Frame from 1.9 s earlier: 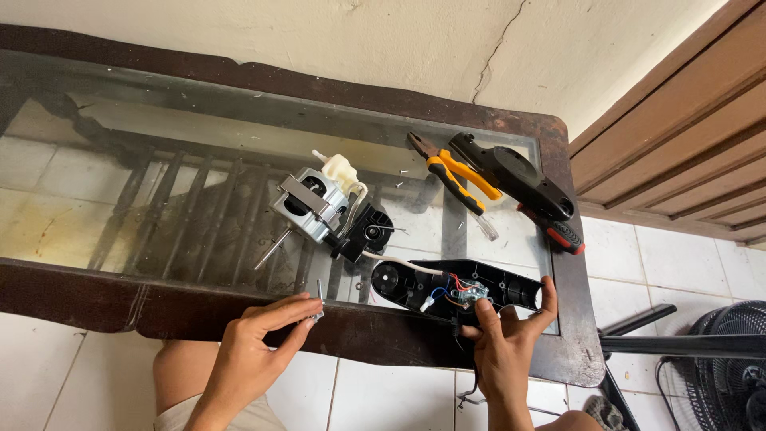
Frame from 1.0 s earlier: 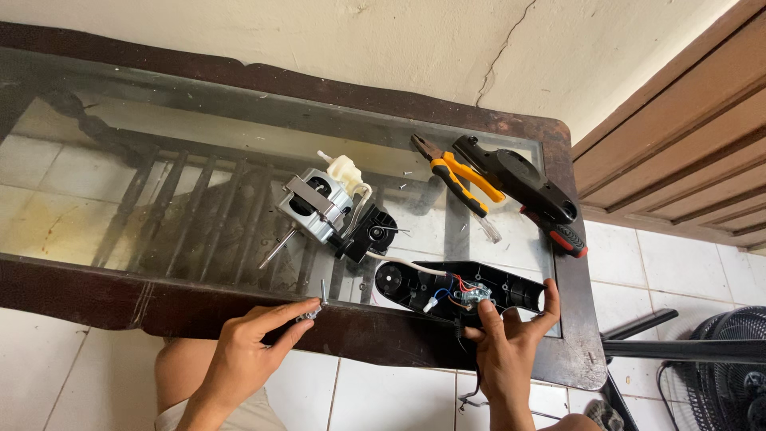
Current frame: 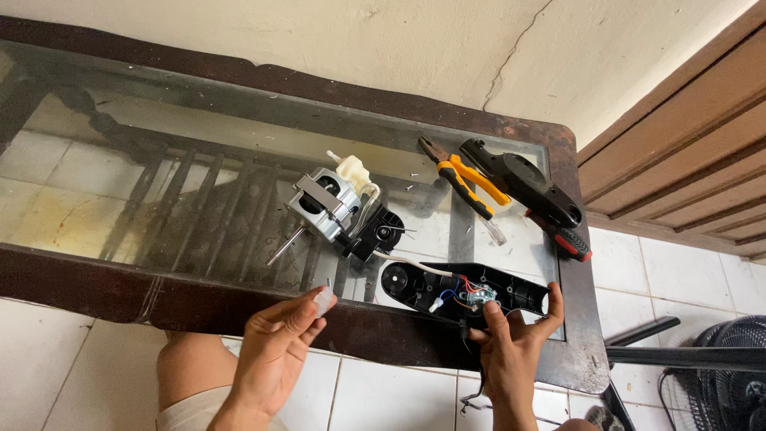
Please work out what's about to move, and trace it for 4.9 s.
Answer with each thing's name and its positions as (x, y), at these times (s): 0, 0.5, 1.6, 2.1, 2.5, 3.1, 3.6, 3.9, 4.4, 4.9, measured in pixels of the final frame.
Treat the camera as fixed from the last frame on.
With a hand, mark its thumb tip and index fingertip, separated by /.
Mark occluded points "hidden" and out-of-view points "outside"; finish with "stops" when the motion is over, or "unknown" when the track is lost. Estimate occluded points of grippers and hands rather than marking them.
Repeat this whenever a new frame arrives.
small translucent plastic part: (324, 300) (350, 296) (396, 295) (378, 293) (386, 298) (402, 295) (413, 298) stops
black fan housing half with wiring: (464, 293) (461, 293) (454, 294) stops
left hand: (308, 310)/(316, 298) (330, 303)/(340, 296) (400, 311)/(405, 280) (390, 309)/(389, 284) (381, 314)/(388, 279) (395, 306)/(393, 294) (403, 306)/(406, 292) stops
right hand: (490, 306)/(554, 289) (488, 306)/(549, 286) (482, 304)/(540, 280) (480, 302)/(538, 279) stops

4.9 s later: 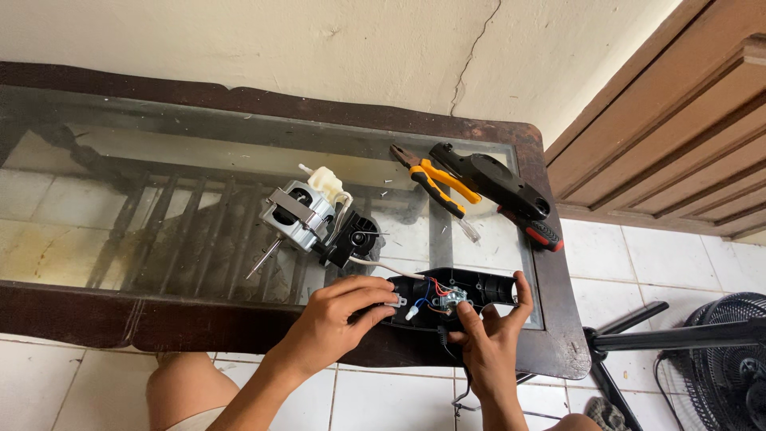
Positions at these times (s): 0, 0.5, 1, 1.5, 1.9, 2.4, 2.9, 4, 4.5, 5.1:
small translucent plastic part: (396, 302) (393, 302) (397, 302) (399, 303) (399, 304) (399, 304) (402, 317) stops
left hand: (391, 314)/(392, 295) (393, 317)/(394, 295) (399, 353)/(395, 298) (388, 351)/(396, 301) (391, 343)/(396, 304) (388, 333)/(396, 304) (389, 334)/(398, 318) stops
right hand: (463, 305)/(520, 275) (463, 305)/(520, 275) (462, 306)/(519, 275) (462, 306)/(519, 275) (463, 305)/(518, 275) (464, 306)/(520, 276) (469, 313)/(524, 276) (468, 315)/(526, 275) (472, 317)/(527, 275) (477, 318)/(529, 278)

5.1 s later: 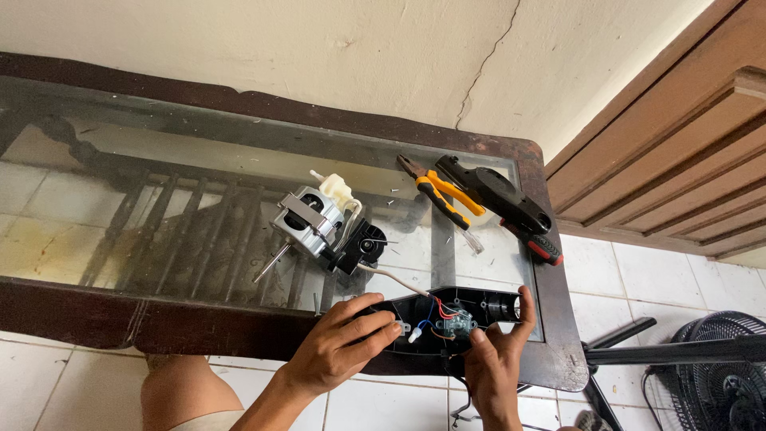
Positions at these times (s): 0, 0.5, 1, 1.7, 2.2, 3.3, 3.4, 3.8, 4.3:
small translucent plastic part: (403, 328) (402, 322) (399, 315) (403, 322) (401, 323) (393, 323) (387, 314) (421, 288) (458, 262)
black fan housing half with wiring: (442, 320) (440, 317) (430, 313) (432, 315) (431, 314) (428, 318) (427, 315) (417, 317) (417, 317)
black plastic housing cover: (497, 195) (497, 195) (497, 195) (497, 195) (497, 195) (491, 187) (498, 173) (516, 223) (522, 266)
left hand: (393, 342)/(400, 329) (386, 349)/(396, 324) (388, 343)/(393, 318) (397, 358)/(395, 320) (397, 358)/(395, 322) (382, 334)/(383, 320) (375, 325)/(376, 311) (404, 297)/(405, 284) (439, 263)/(448, 250)
right hand: (475, 329)/(526, 291) (502, 316)/(521, 293) (531, 267)/(547, 249) (462, 238)/(471, 209) (494, 267)/(494, 248) (486, 210)/(489, 172) (492, 195)/(498, 159) (543, 275)/(543, 208) (592, 294)/(534, 251)

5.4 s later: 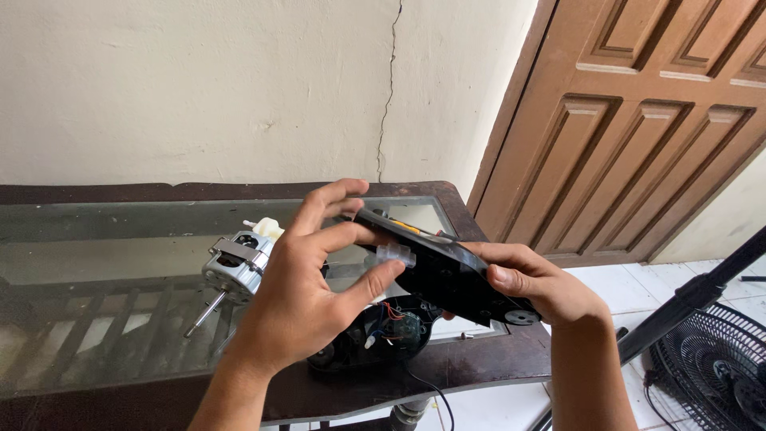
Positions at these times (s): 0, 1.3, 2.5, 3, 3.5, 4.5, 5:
small translucent plastic part: (396, 254) (395, 260) (390, 252) (400, 253) (402, 263) (397, 274) (396, 271)
right hand: (494, 274)/(446, 257) (494, 270)/(443, 264) (488, 265)/(432, 269) (500, 265)/(439, 277) (509, 271)/(447, 271) (499, 289)/(447, 280) (499, 294)/(446, 275)

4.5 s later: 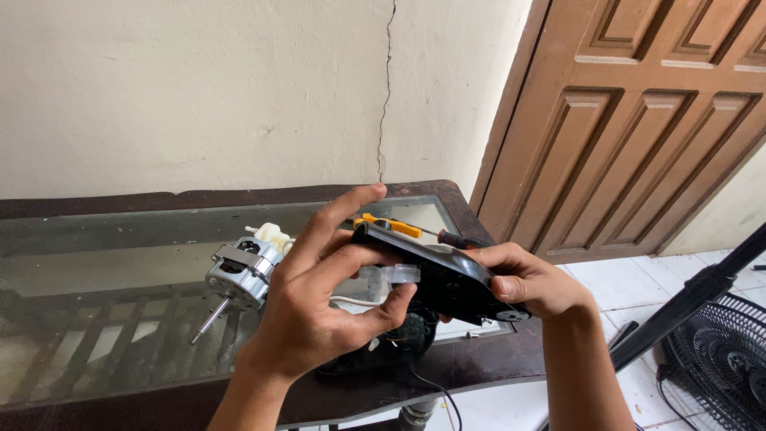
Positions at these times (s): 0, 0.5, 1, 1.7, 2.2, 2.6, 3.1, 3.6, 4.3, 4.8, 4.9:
small translucent plastic part: (400, 274) (399, 272) (398, 257) (388, 246) (359, 242) (369, 233) (378, 229) (377, 238) (373, 225) (346, 236) (354, 238)
black plastic housing cover: (443, 275) (442, 273) (436, 266) (429, 258) (408, 258) (413, 255) (421, 251) (419, 254) (420, 255) (425, 248) (428, 249)
left hand: (413, 288)/(393, 261) (407, 289)/(385, 263) (405, 278)/(393, 247) (398, 262)/(382, 234) (368, 257)/(350, 229) (381, 255)/(366, 223) (391, 251)/(376, 212) (392, 259)/(375, 222) (386, 248)/(374, 224) (361, 260)/(335, 250) (370, 261)/(350, 250)
right hand: (504, 286)/(452, 279) (504, 291)/(451, 274) (502, 283)/(449, 269) (494, 278)/(436, 252) (467, 274)/(420, 254) (474, 272)/(429, 262) (481, 271)/(435, 268) (479, 273)/(430, 259) (479, 252)/(426, 264) (479, 244)/(423, 261) (479, 244)/(429, 262)

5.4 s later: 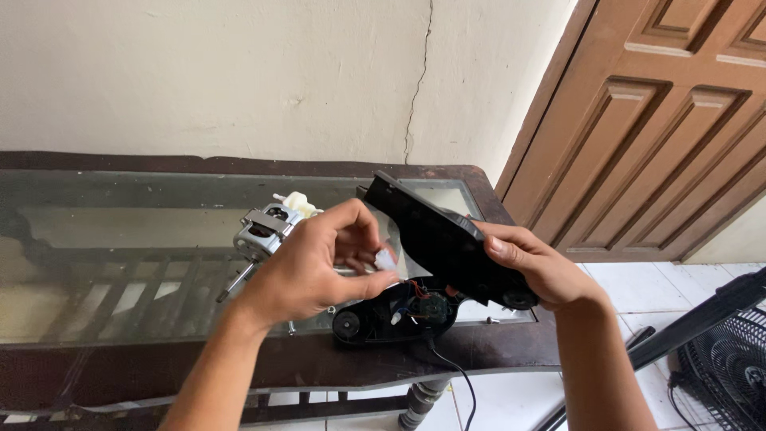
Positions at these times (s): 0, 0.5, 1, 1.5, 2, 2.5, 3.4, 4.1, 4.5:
small translucent plastic part: (384, 260) (369, 319) (380, 312) (394, 316) (392, 309) (395, 310) (379, 307) (372, 305) (368, 306)
black plastic housing cover: (449, 243) (454, 250) (437, 254) stops
left hand: (392, 279)/(372, 257) (369, 337)/(372, 310) (382, 332)/(387, 315) (396, 331)/(401, 311) (392, 322)/(393, 305) (392, 322)/(399, 301) (375, 315)/(391, 301) (371, 320)/(383, 294) (364, 320)/(379, 293)
right hand: (493, 241)/(452, 241) (488, 249)/(458, 229) (462, 264)/(435, 236) (448, 263)/(423, 244) (448, 257)/(428, 243) stops

